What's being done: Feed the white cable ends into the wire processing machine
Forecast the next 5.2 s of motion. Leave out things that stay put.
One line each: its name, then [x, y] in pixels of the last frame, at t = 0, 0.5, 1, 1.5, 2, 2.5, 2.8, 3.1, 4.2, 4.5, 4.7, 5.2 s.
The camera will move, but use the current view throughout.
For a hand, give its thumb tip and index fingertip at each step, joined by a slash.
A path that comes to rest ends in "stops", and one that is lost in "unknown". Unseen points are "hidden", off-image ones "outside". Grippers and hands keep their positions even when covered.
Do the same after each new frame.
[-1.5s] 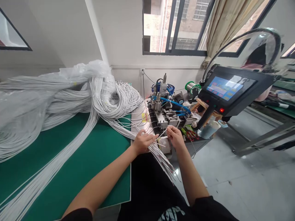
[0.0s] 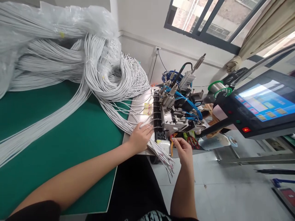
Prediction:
white cable: hidden [158, 149] [163, 138] [163, 136] [161, 134] [157, 125] stops
white cable: hidden hidden hidden hidden hidden hidden hidden hidden [164, 140] [163, 137] [161, 135] [160, 135]
left hand: [148, 139]/[154, 132] [147, 138]/[152, 137] [152, 136]/[154, 137] [153, 136]/[157, 136] [150, 137]/[155, 134] [147, 138]/[154, 134] [148, 138]/[152, 134] [147, 138]/[153, 133] [153, 138]/[155, 139] [151, 136]/[156, 136] [150, 135]/[155, 134] [148, 135]/[153, 134]
right hand: [174, 139]/[173, 143] [162, 152]/[163, 157] [172, 136]/[172, 138] [170, 133]/[170, 136] [168, 134]/[170, 138] [173, 145]/[175, 151] [172, 157]/[175, 161] [174, 157]/[174, 158] [175, 136]/[175, 139] [171, 135]/[171, 138] [168, 135]/[170, 139] [168, 134]/[169, 139]

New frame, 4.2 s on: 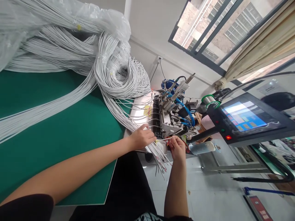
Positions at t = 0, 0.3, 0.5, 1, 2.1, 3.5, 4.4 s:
white cable: [163, 139] [162, 137] [160, 135] [159, 135] [156, 126] [156, 126] hidden
white cable: hidden hidden hidden hidden [163, 144] [160, 134] [157, 126]
left hand: [153, 137]/[154, 138] [151, 135]/[156, 136] [151, 133]/[154, 134] [148, 134]/[152, 134] [152, 135]/[157, 135] [150, 135]/[154, 134] [146, 138]/[151, 135]
right hand: [172, 137]/[171, 140] [168, 136]/[168, 139] [166, 136]/[166, 140] [165, 136]/[165, 141] [170, 145]/[169, 147] [165, 135]/[166, 140] [172, 146]/[171, 150]

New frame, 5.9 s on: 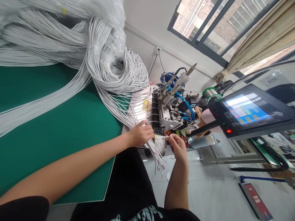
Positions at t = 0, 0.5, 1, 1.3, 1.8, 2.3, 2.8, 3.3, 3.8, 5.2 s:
white cable: [161, 137] [162, 133] [159, 130] [158, 131] [156, 122] [156, 122] [156, 122] [156, 122] [156, 122] hidden
white cable: hidden hidden hidden hidden hidden [167, 140] [162, 133] [160, 131] [158, 130] [156, 121]
left hand: [151, 134]/[152, 136] [150, 131]/[154, 132] [146, 132]/[153, 129] [145, 132]/[152, 130] [144, 132]/[151, 130] [150, 134]/[158, 134] [153, 132]/[151, 134] [150, 131]/[153, 131] [148, 130]/[150, 130] [151, 131]/[157, 129]
right hand: [170, 136]/[169, 139] [169, 131]/[168, 134] [164, 130]/[166, 135] [165, 131]/[164, 135] [169, 153]/[168, 154] [172, 142]/[171, 145] [171, 131]/[168, 130] [165, 132]/[165, 133] [164, 130]/[166, 135] [159, 144]/[158, 145]

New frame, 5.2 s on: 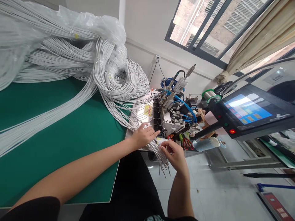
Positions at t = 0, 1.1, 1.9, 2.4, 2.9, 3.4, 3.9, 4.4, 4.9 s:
white cable: [159, 144] [163, 136] [160, 134] [157, 125] [157, 125] [157, 125] [157, 125] [157, 125] hidden
white cable: hidden hidden hidden hidden [160, 144] [163, 134] [161, 131] stops
left hand: [154, 134]/[159, 132] [152, 133]/[155, 135] [148, 135]/[156, 133] [148, 135]/[154, 134] [148, 135]/[155, 134] [153, 133]/[154, 134] [150, 133]/[157, 133] [147, 135]/[155, 133] [145, 135]/[152, 132]
right hand: [161, 147]/[161, 148] [170, 133]/[169, 136] [166, 134]/[167, 138] [165, 148]/[166, 151] [162, 143]/[161, 145] [171, 133]/[170, 135] [167, 134]/[168, 138] [167, 134]/[168, 138] [173, 143]/[173, 148]

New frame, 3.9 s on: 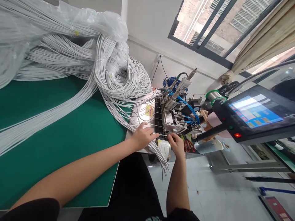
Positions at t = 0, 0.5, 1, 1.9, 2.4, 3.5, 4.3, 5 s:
bundle of white cables: [157, 151] [157, 151] [157, 151] [157, 162] [157, 160] [157, 151] [157, 152] [155, 150]
white cable: hidden hidden hidden [173, 154] [169, 145] [162, 135] [158, 126] [158, 126]
left hand: [151, 135]/[158, 135] [148, 137]/[156, 134] [146, 137]/[153, 134] [156, 146]/[163, 147] [156, 143]/[159, 143] [150, 138]/[156, 133] [148, 139]/[154, 135] [152, 137]/[156, 135]
right hand: [169, 135]/[169, 140] [168, 136]/[169, 140] [174, 146]/[174, 151] [183, 156]/[183, 157] [181, 144]/[177, 141] [169, 136]/[169, 139] [176, 139]/[174, 144] [162, 162]/[163, 163]

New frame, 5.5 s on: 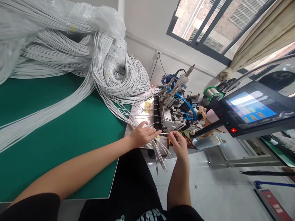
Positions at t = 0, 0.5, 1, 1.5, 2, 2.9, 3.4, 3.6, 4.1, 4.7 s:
white cable: [165, 134] [158, 129] [159, 127] [161, 127] [158, 124] stops
white cable: hidden hidden hidden hidden hidden [166, 145] [165, 136] [164, 135] [162, 132] [160, 131]
left hand: [152, 134]/[161, 132] [154, 133]/[154, 135] [152, 132]/[156, 131] [148, 134]/[153, 131] [146, 135]/[152, 131] [156, 139]/[158, 137] [156, 137]/[155, 136] [155, 134]/[153, 136] [152, 131]/[156, 132] [150, 131]/[153, 131]
right hand: [170, 133]/[169, 136] [169, 129]/[168, 133] [167, 131]/[167, 135] [166, 131]/[167, 135] [172, 140]/[171, 147] [172, 151]/[170, 152] [175, 135]/[172, 135] [173, 134]/[170, 133] [167, 133]/[167, 134] [166, 131]/[168, 136]

